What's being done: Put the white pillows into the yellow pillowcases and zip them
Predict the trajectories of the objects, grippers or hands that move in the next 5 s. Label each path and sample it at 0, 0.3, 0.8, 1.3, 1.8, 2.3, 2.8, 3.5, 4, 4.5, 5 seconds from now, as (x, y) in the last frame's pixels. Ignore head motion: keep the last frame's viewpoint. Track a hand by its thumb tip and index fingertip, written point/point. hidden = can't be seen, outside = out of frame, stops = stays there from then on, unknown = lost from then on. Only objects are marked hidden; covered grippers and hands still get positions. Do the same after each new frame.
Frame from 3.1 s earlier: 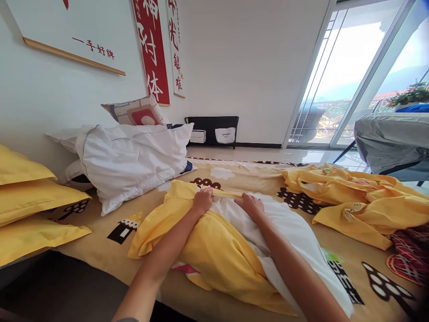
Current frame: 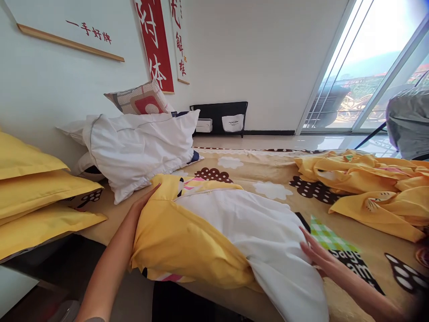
yellow rabbit-print pillowcase: (188, 237) (190, 229) (230, 153) (228, 208) (296, 147) (265, 174) (256, 200) (256, 217) (240, 212) (245, 180) (246, 195)
white pillow: (261, 233) (265, 228) (352, 70) (260, 173) (259, 199) (234, 217) (239, 249) (257, 290) (263, 286) (265, 248) (249, 243)
left hand: (165, 185)/(167, 193) (186, 172)/(185, 169) (222, 182)/(214, 175) (209, 200)/(205, 185) (223, 215)/(210, 214) (240, 254)/(235, 222) (231, 250)/(237, 230) (227, 309)/(235, 283) (234, 273)/(237, 259) (236, 239)/(239, 230) (219, 196)/(220, 193)
right hand: (298, 242)/(290, 232) (279, 208)/(272, 197) (381, 77)/outside (277, 203)/(253, 189) (306, 218)/(284, 187) (255, 226)/(247, 224) unknown

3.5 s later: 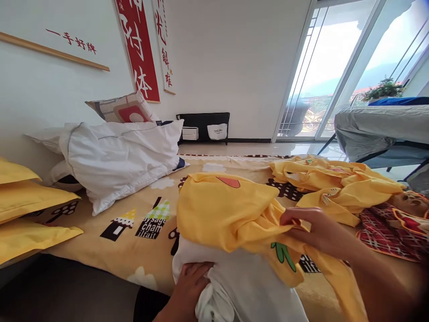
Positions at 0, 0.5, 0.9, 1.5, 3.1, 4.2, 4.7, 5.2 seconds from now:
yellow rabbit-print pillowcase: (231, 213) (217, 210) (223, 181) (222, 195) (221, 211) (226, 191) stops
white pillow: (235, 282) (240, 278) (242, 243) (229, 239) (229, 239) (229, 239) (229, 239) (229, 235)
left hand: (207, 304)/(215, 279) (214, 269)/(217, 256) (217, 237)/(220, 229) (200, 197)/(202, 194) (157, 228)/(161, 225) (183, 167)/(183, 174) (183, 185)/(181, 184) (202, 260)/(212, 238)
right hand: (280, 222)/(279, 224) (237, 210)/(233, 206) (232, 201)/(226, 193) (258, 229)/(257, 211) (336, 251)/(313, 248) (280, 178)/(281, 187) (283, 199)/(283, 203) (257, 263)/(248, 242)

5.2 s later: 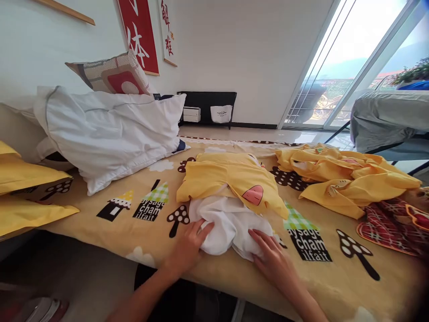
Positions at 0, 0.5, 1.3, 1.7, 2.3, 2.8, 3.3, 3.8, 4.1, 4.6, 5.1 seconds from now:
white pillow: (229, 224) (229, 234) (228, 222) (225, 234) (226, 224) (225, 223) (224, 207) (225, 211) (225, 215) (225, 214) (229, 222)
left hand: (200, 246)/(211, 226) (176, 242)/(181, 239) (224, 199)/(219, 208) (232, 217)/(229, 216) (228, 211)/(227, 219) (206, 193)/(208, 191) (206, 187)/(208, 190) (205, 194)/(208, 194) (204, 197)/(206, 193) (198, 198)/(203, 195) (232, 195)/(235, 193)
right hand: (256, 252)/(249, 232) (278, 273)/(270, 245) (240, 206)/(239, 207) (235, 211)/(237, 208) (222, 230)/(232, 212) (233, 226)/(225, 211) (215, 200)/(207, 188) (223, 195)/(217, 194) (216, 205)/(217, 193) (234, 220)/(239, 203) (242, 221)/(242, 212)

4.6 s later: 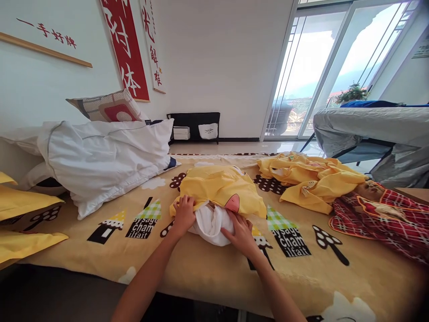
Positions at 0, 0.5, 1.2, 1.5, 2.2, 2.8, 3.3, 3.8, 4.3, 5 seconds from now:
yellow rabbit-print pillowcase: (218, 188) (218, 185) (218, 186) (217, 187) (216, 185) (217, 186) (189, 137) (239, 217) (236, 215) (198, 218)
white pillow: (216, 222) (220, 230) (218, 223) (213, 221) (204, 217) (216, 214) (229, 167) (264, 197) (265, 198) (212, 192)
left hand: (190, 209)/(194, 205) (220, 202)/(223, 200) (228, 204)/(230, 205) (231, 209)/(234, 209) (230, 202)/(232, 201) (195, 210)/(196, 198) (226, 104)/(231, 94) (202, 194)/(203, 190) (201, 177)/(198, 184) (133, 186)/(132, 197)
right hand: (224, 226)/(227, 210) (231, 226)/(231, 218) (229, 202)/(231, 197) unknown

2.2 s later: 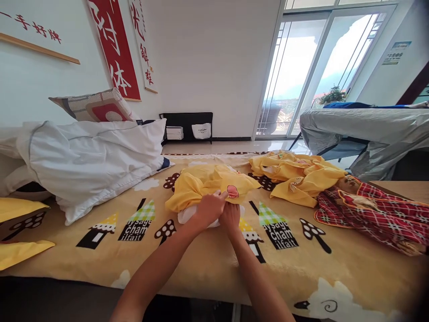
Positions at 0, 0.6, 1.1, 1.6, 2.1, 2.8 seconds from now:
yellow rabbit-print pillowcase: (209, 183) (211, 184) (181, 136) (232, 214) (229, 212) (192, 218)
white pillow: (198, 216) (210, 213) (221, 165) (255, 194) (256, 194) (206, 191)
left hand: (223, 200)/(225, 199) (189, 209)/(189, 197) (216, 105)/(221, 95) (196, 193)/(197, 189) (195, 177)/(192, 183) (125, 187)/(124, 198)
right hand: (219, 205)/(217, 198) (232, 206)/(231, 199) (244, 171)/(257, 169) (278, 218)/(285, 233) (286, 207)/(288, 209) (260, 172)/(254, 166)

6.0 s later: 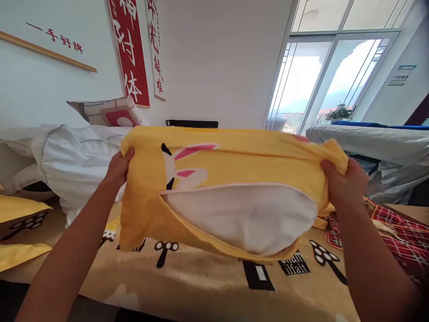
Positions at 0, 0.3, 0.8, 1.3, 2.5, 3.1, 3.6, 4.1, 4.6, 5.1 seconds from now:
yellow rabbit-print pillowcase: (221, 177) (212, 167) (221, 179) (200, 232) (197, 261) (195, 243) (194, 245) (188, 242) (188, 252) (190, 252)
white pillow: (245, 216) (226, 203) (241, 221) (219, 202) (221, 222) (215, 231) (217, 235) (212, 236) (210, 240) (211, 239)
right hand: (304, 167)/(307, 165) (306, 161)/(318, 158) (312, 153)/(322, 147) unknown

